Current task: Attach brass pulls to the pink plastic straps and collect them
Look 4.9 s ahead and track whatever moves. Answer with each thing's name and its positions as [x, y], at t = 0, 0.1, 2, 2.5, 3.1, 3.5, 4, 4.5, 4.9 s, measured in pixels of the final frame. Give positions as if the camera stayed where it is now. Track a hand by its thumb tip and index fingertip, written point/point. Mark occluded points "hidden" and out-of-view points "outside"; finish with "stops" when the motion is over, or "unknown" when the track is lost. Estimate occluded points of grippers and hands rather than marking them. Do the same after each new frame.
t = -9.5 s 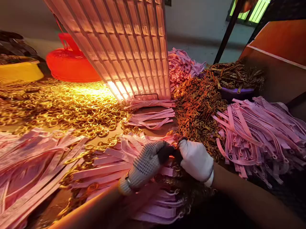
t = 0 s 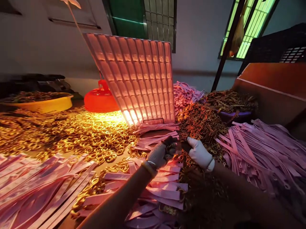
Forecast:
left hand: [173, 138]/[175, 139] [175, 140]/[176, 142] [170, 142]/[172, 145] [175, 143]/[170, 147] [175, 145]/[173, 151] [177, 147]/[176, 153] [170, 142]/[165, 147] [156, 134]/[154, 136] [166, 139]/[167, 138]
right hand: [180, 146]/[175, 143] [177, 148]/[171, 141] [168, 140]/[169, 135] [179, 142]/[177, 138] [184, 148]/[183, 148] [184, 153]/[181, 156] [176, 149]/[175, 148] [169, 146]/[172, 146] [176, 152]/[169, 148]

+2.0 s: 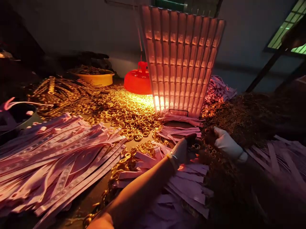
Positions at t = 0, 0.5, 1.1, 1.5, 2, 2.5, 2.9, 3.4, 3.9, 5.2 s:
pink plastic strap: hidden hidden hidden hidden hidden [186, 140] [189, 137] [191, 155] [172, 210] hidden
left hand: [198, 139]/[200, 143] [204, 143]/[198, 145] [203, 144]/[199, 149] [206, 147]/[203, 154] [197, 139]/[193, 143] [182, 127]/[182, 128] [194, 135]/[193, 134] [204, 148]/[199, 149] [211, 175]/[207, 181] [169, 150]/[163, 150]
right hand: [202, 139]/[202, 133] [208, 142]/[205, 137] [211, 150]/[208, 149] [212, 156]/[206, 157] [202, 148]/[200, 147] [192, 142]/[194, 143] [200, 151]/[193, 145] [213, 158]/[207, 156] [211, 176]/[208, 169] [223, 153]/[222, 153]

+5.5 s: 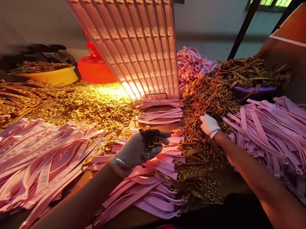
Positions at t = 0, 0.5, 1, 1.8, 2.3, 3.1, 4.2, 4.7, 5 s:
pink plastic strap: hidden hidden hidden hidden hidden hidden [142, 207] [151, 146] [156, 143]
brass pull: [201, 119] [183, 130] [177, 133] [177, 137] [174, 139] [188, 134] [173, 156] [183, 143] hidden
left hand: [160, 132]/[169, 134] [172, 143]/[176, 137] [175, 140]/[171, 154] [168, 145]/[164, 155] [168, 134]/[163, 142] [177, 127]/[173, 133] [174, 169]/[165, 180] [129, 150]/[129, 146] [138, 142]/[138, 139]
right hand: [194, 121]/[199, 120] [181, 141]/[174, 134] [169, 150]/[166, 141] [176, 148]/[173, 142] [175, 150]/[175, 152] [192, 146]/[185, 139] [179, 172]/[174, 164] [185, 160]/[183, 156] [202, 135]/[199, 134]

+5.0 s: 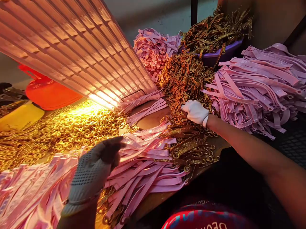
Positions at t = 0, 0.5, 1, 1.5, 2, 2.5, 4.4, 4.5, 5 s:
pink plastic strap: hidden hidden hidden hidden hidden hidden [145, 115] [144, 117] [141, 121]
brass pull: hidden [188, 110] [155, 132] [158, 131] [163, 124] [163, 125] [166, 121] [168, 120] [174, 118]
left hand: [122, 144]/[124, 141] [159, 140]/[161, 140] [153, 140]/[153, 146] [160, 138]/[156, 143] [145, 139]/[152, 131] [162, 142]/[163, 127] [162, 108]/[160, 108] unknown
right hand: [187, 114]/[184, 114] [191, 114]/[187, 112] [163, 139]/[160, 138] [164, 137]/[163, 136] [175, 140]/[169, 132] [161, 144]/[155, 138] [169, 135]/[172, 136] [173, 127]/[174, 129] [182, 128]/[174, 120]

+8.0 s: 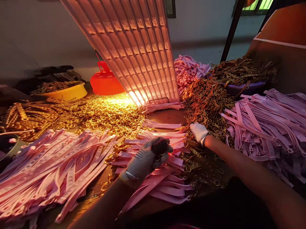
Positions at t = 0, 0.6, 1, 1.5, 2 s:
brass pull: hidden [206, 121] [179, 145] [213, 116] [201, 120]
left hand: [169, 140]/[168, 144] [177, 148]/[174, 158] [177, 144]/[168, 153] [177, 122]/[175, 124] [179, 122]/[178, 122]
right hand: [190, 134]/[192, 129] [208, 126]/[199, 123] [179, 158]/[182, 155] [196, 125]/[195, 131] [199, 127]/[194, 122]

